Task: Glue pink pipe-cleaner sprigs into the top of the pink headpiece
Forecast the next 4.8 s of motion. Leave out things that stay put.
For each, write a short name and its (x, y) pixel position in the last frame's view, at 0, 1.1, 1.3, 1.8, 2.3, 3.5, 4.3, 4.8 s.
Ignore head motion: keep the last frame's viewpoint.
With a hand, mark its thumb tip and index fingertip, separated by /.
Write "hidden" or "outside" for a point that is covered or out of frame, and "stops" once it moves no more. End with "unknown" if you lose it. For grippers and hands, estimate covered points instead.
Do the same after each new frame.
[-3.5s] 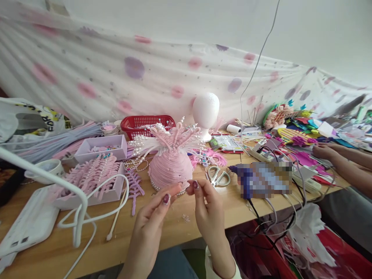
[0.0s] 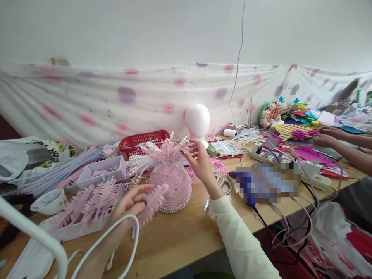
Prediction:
pink pipe-cleaner sprig: (152, 204) (166, 192) (165, 196) (159, 199) (163, 206) hidden hidden hidden
left hand: (146, 199)/(151, 187) (165, 190)/(165, 178) (166, 193)/(163, 181) (174, 211)/(167, 204) (172, 211)/(167, 193) unknown
right hand: (183, 150)/(188, 141) (203, 146)/(204, 143) (203, 180)/(202, 179) (176, 222)/(169, 226) (178, 220)/(172, 232) unknown

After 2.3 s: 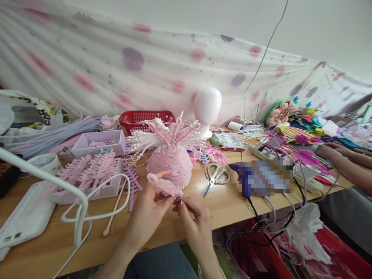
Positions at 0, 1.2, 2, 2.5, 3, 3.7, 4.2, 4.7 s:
pink pipe-cleaner sprig: (166, 187) hidden hidden hidden (188, 197) (241, 182) (240, 182) (235, 181)
long translucent glue stick: hidden hidden hidden hidden (315, 81) outside (315, 207) (330, 237)

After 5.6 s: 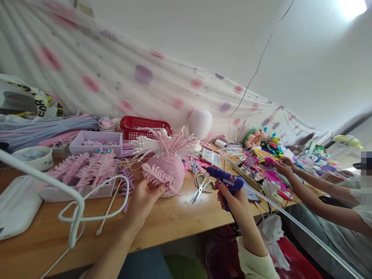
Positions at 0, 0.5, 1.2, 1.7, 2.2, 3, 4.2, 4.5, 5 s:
pink pipe-cleaner sprig: (159, 177) (139, 171) (153, 182) (152, 181) (152, 182) (153, 185) (155, 181) (151, 165) (144, 143)
blue hot glue gun: (227, 181) (208, 188) (208, 198) (207, 200) (207, 198) (214, 199) (228, 185) (228, 186) (221, 177)
long translucent glue stick: (294, 221) (278, 220) (266, 224) (268, 224) (269, 223) (268, 228) (283, 237) (274, 226) (262, 210)
left hand: (172, 184)/(165, 177) (153, 173)/(145, 168) (156, 180)/(150, 175) (157, 179)/(151, 175) (157, 180)/(150, 177) (160, 184)/(151, 182) (161, 183)/(154, 181) (164, 168)/(157, 165) (156, 148)/(147, 141)
right hand: (217, 182)/(215, 191) (205, 188)/(198, 199) (204, 200)/(198, 216) (200, 206)/(198, 215) (199, 204)/(198, 217) (208, 202)/(202, 211) (223, 183)/(222, 190) (225, 200)/(230, 206) (164, 139)/(165, 130)

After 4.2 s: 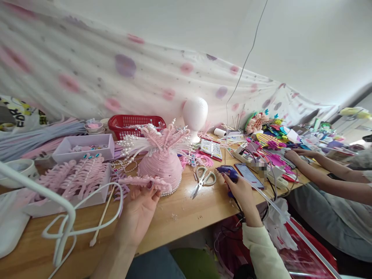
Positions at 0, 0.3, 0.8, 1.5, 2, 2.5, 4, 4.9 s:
pink pipe-cleaner sprig: (145, 182) (136, 167) (129, 142) (147, 135) (147, 134) (147, 135) (149, 135) (151, 136)
blue hot glue gun: (229, 174) (229, 176) (217, 174) stops
long translucent glue stick: (291, 222) (280, 212) (259, 193) stops
left hand: (151, 184)/(145, 183) (151, 168)/(145, 165) (143, 147)/(134, 139) (153, 143)/(150, 137) (157, 142)/(152, 135) (155, 143)/(152, 137) (154, 144)/(155, 141) (156, 144)/(157, 141)
right hand: (224, 173)/(224, 180) (227, 190)/(233, 196) (152, 135)/(153, 125) (160, 122)/(158, 128) (163, 122)/(161, 129) (164, 122)/(162, 128) (183, 108)/(184, 116) (177, 112)/(180, 121)

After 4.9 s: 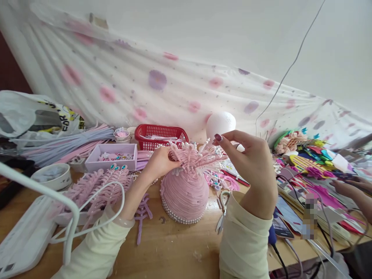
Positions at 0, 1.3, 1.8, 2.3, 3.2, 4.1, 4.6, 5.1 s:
thin wooden stick: (119, 248) (119, 248) (119, 248) (121, 247) (179, 202) (217, 171) (221, 173) (228, 180)
right hand: (217, 137)/(216, 144) (242, 135)/(241, 143) (209, 209)/(213, 237) (130, 244)/(127, 244) (193, 192)/(199, 194) (221, 165)/(223, 163) (221, 167)/(226, 164) (227, 170)/(233, 170)

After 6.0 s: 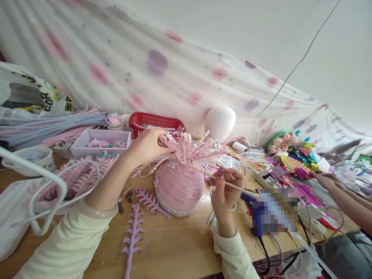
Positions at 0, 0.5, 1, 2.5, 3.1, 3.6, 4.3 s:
thin wooden stick: (226, 183) (221, 196) (217, 194) (216, 186) (218, 187) (224, 185) (219, 182)
right hand: (221, 173)/(226, 175) (217, 185)/(226, 194) (212, 183)/(220, 190) (216, 179)/(222, 186) (219, 179)/(224, 187) (223, 175)/(228, 185) (220, 176)/(223, 186)

